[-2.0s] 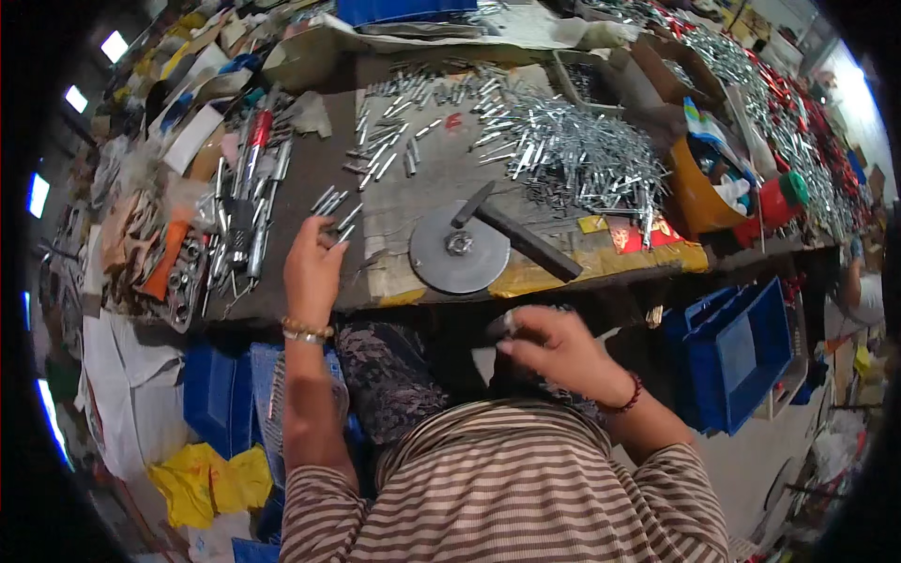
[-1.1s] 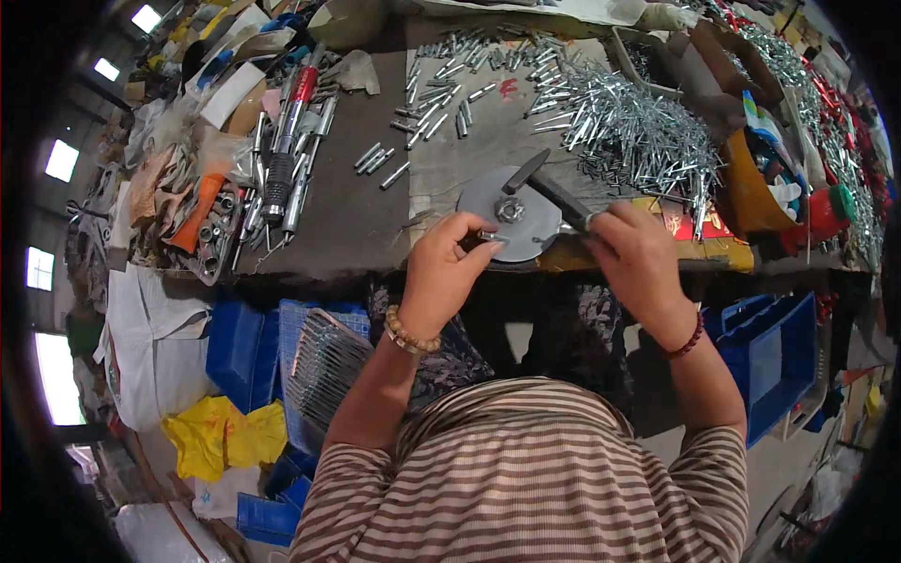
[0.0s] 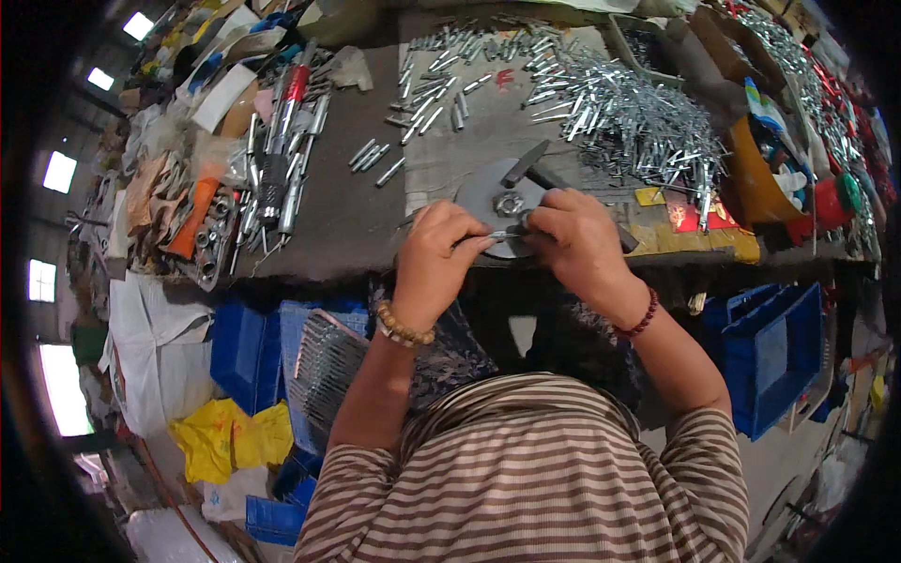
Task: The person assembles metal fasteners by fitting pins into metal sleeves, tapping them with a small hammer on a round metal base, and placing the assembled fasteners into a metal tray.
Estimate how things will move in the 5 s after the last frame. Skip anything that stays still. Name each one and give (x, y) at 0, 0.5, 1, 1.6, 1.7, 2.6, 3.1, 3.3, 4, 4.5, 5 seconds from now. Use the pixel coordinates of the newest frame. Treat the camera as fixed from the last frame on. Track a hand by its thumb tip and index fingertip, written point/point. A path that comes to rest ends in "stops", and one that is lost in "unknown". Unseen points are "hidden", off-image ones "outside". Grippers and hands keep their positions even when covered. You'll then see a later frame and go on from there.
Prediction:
small hammer: (546, 179) (546, 179) (546, 179) (546, 179) (546, 179) (546, 179) (560, 213) (546, 228) (544, 198) (561, 200) (561, 200)
metal sleeve: (493, 235) (487, 239) (489, 238) hidden hidden (494, 237) (492, 237) (492, 235) (493, 238) (489, 238) (444, 257)
thin metal pin: (518, 235) (531, 239) (534, 237) (495, 238) (493, 235) (525, 235) (535, 237) (529, 235) (532, 232) (517, 274) (469, 310)
left hand: (486, 242)/(481, 233) (479, 246)/(474, 240) (485, 246)/(480, 236) (474, 243)/(477, 237) (469, 241)/(475, 234) (483, 243)/(481, 233) (485, 243)/(479, 233) (482, 245)/(478, 234) (484, 244)/(480, 234) (474, 252)/(466, 222) (447, 282)/(415, 245)
right hand: (535, 237)/(536, 229) (632, 193)/(638, 182) (571, 206)/(577, 194) (523, 233)/(511, 223) (521, 233)/(509, 224) (541, 227)/(532, 208) (589, 255)/(576, 233) (585, 262)/(565, 248) (573, 239)/(562, 215) (537, 296)/(541, 278) (490, 338)/(483, 314)

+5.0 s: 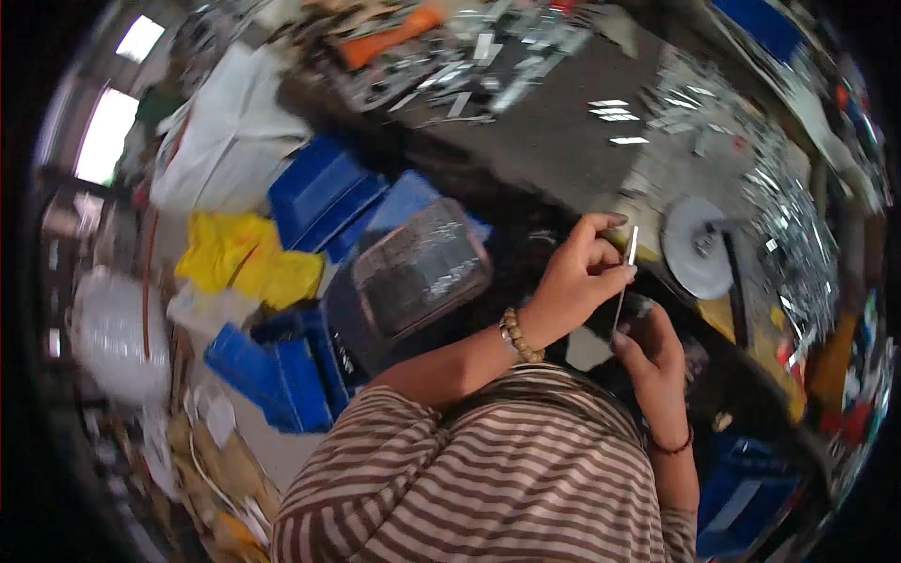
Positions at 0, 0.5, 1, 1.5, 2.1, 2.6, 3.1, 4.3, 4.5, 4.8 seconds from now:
metal sleeve: (632, 245) (412, 237) (417, 231) hidden hidden hidden hidden hidden hidden hidden
metal sleeve: (628, 141) (628, 141) (628, 141) (628, 141) (620, 141) (673, 227) (677, 254) (672, 259) stops
thin metal pin: (619, 303) (427, 262) hidden hidden hidden hidden hidden hidden hidden hidden
left hand: (623, 267)/(610, 216) (426, 244)/(412, 228) (431, 240)/(415, 223) (549, 148)/(547, 139) (602, 140)/(608, 128) (664, 225)/(664, 207) (662, 254)/(669, 246) (661, 263)/(665, 250) stops
right hand: (616, 337)/(621, 313) (606, 334)/(607, 313) (610, 336)/(606, 320) (599, 348)/(601, 337) (773, 360)/(785, 358) (790, 348)/(793, 339) (779, 337)/(785, 335) (702, 297)/(713, 290) stops

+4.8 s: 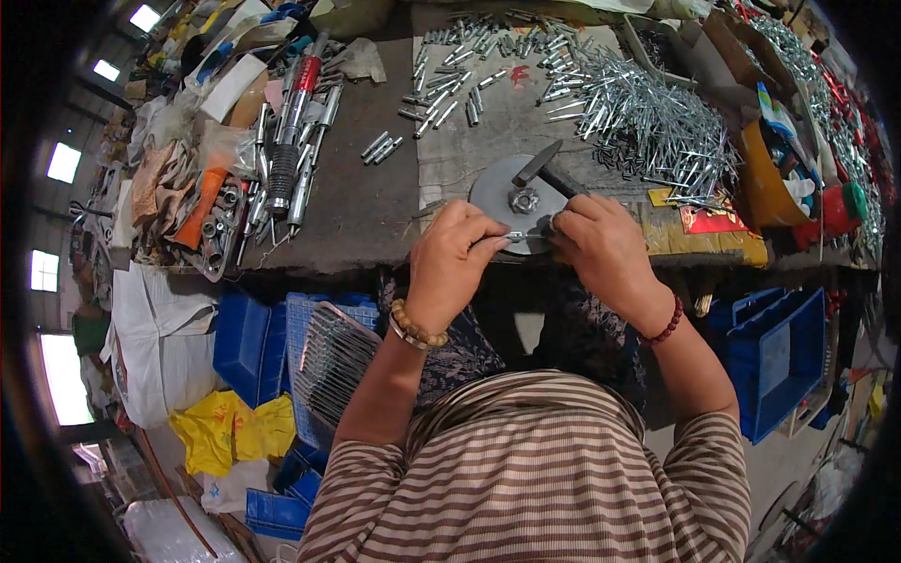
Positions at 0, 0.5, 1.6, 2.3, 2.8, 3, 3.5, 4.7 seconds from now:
small hammer: (558, 182) (558, 182) (558, 182) (558, 182) (569, 185) (573, 185) (563, 222) (558, 203)
metal sleeve: (507, 236) (501, 239) hidden hidden (511, 234) (510, 234) (511, 233) (460, 257)
thin metal pin: (536, 236) (548, 237) (518, 235) (538, 235) (553, 235) (554, 235) (549, 235) (483, 314)
left hand: (498, 243)/(497, 232) (497, 245)/(495, 235) (499, 242)/(495, 235) (499, 236)/(497, 232) (504, 239)/(501, 234) (504, 240)/(500, 233) (502, 242)/(499, 233) (472, 285)/(446, 246)
right hand: (564, 240)/(563, 232) (612, 204)/(612, 195) (531, 229)/(516, 201) (528, 233)/(507, 209) (596, 212)/(595, 184) (604, 222)/(607, 194) (593, 257)/(574, 234) (508, 329)/(504, 312)

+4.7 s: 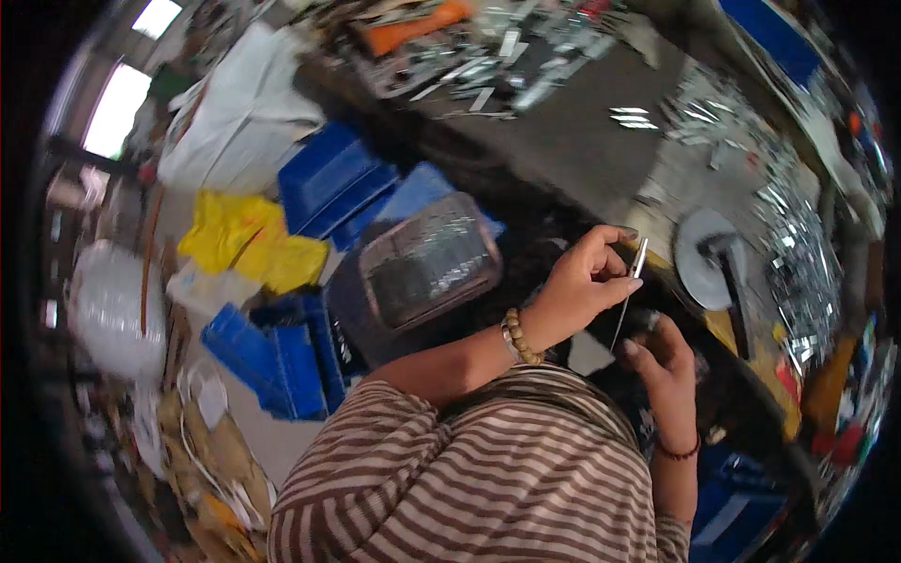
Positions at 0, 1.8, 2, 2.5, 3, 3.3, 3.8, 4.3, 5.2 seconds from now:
metal sleeve: (639, 125) (631, 123) (646, 143) (688, 271) (692, 269) (692, 270) (693, 271) (691, 271) hidden
left hand: (635, 288)/(632, 240) (616, 127)/(612, 112) (622, 137)/(624, 123) (663, 261)/(672, 246) (669, 265)/(673, 255) stops
right hand: (629, 343)/(632, 326) (695, 374)/(700, 361) (774, 358)/(779, 359) (781, 347)/(791, 343) (711, 309)/(716, 302) (713, 304)/(716, 306) (706, 298)/(706, 293) (764, 304)/(772, 299) (698, 272)/(711, 246)

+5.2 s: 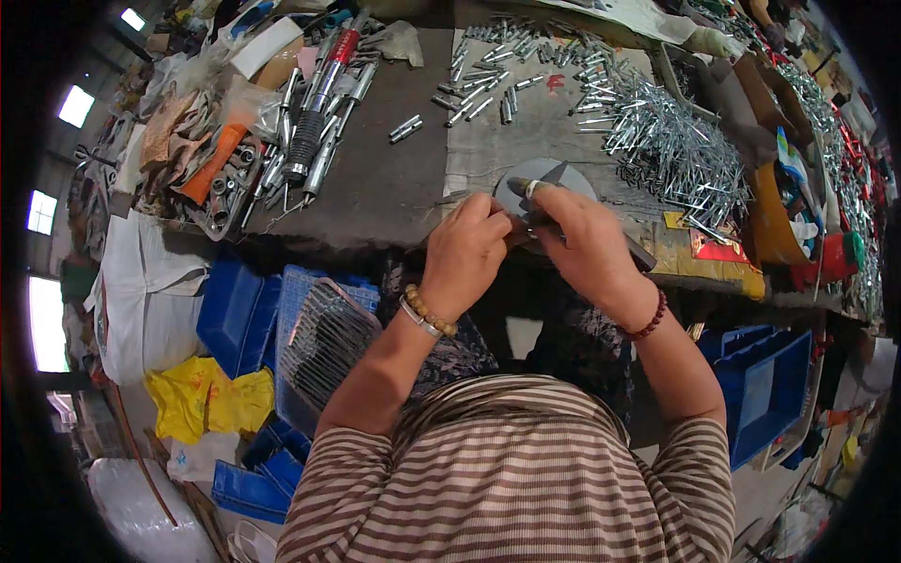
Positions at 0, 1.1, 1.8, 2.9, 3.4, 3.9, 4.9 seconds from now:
metal sleeve: hidden (526, 231) (526, 232) (476, 243) (314, 332) hidden hidden
metal sleeve: (407, 131) (407, 131) (407, 131) (407, 131) (407, 131) (407, 131) (428, 178)
thin metal pin: hidden (568, 239) (562, 236) (496, 296) hidden hidden hidden
left hand: (511, 236)/(509, 228) (517, 235)/(514, 226) (511, 235)/(512, 227) (477, 268)/(446, 226) (324, 330)/(305, 321) (296, 306)/(277, 297) (435, 178)/(427, 172)
right hand: (543, 226)/(537, 197) (607, 230)/(605, 208) (599, 255)/(592, 237) (516, 323)/(520, 302) (514, 327)/(505, 301) (522, 325)/(516, 310) (661, 278)/(671, 275)

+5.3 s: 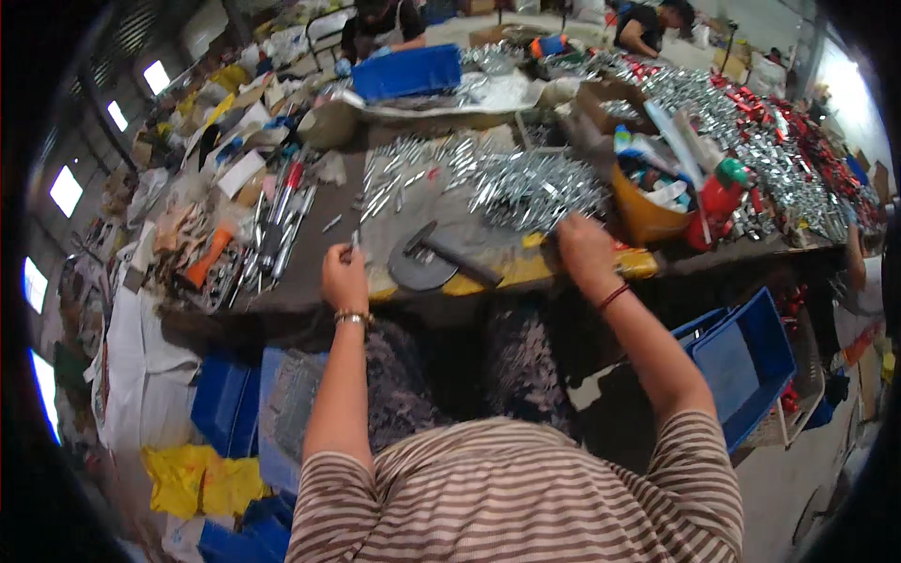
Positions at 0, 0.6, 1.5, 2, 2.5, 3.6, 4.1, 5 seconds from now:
metal sleeve: (355, 243) (348, 245) (400, 274) (404, 269) (409, 277) (409, 279) (414, 277) hidden
left hand: (355, 250)/(348, 249) (350, 250)/(342, 250) (399, 283)/(396, 276) (406, 281)/(403, 275) (407, 287)/(406, 279) (404, 289)/(405, 278) (411, 286)/(411, 278) (426, 275)/(426, 277)
right hand: (567, 235)/(567, 235) (570, 234)/(575, 232) (456, 281)/(458, 271) (459, 286)/(453, 272) (452, 284)/(449, 274) (506, 228)/(504, 223) (441, 271)/(434, 259) (446, 263)/(444, 255)

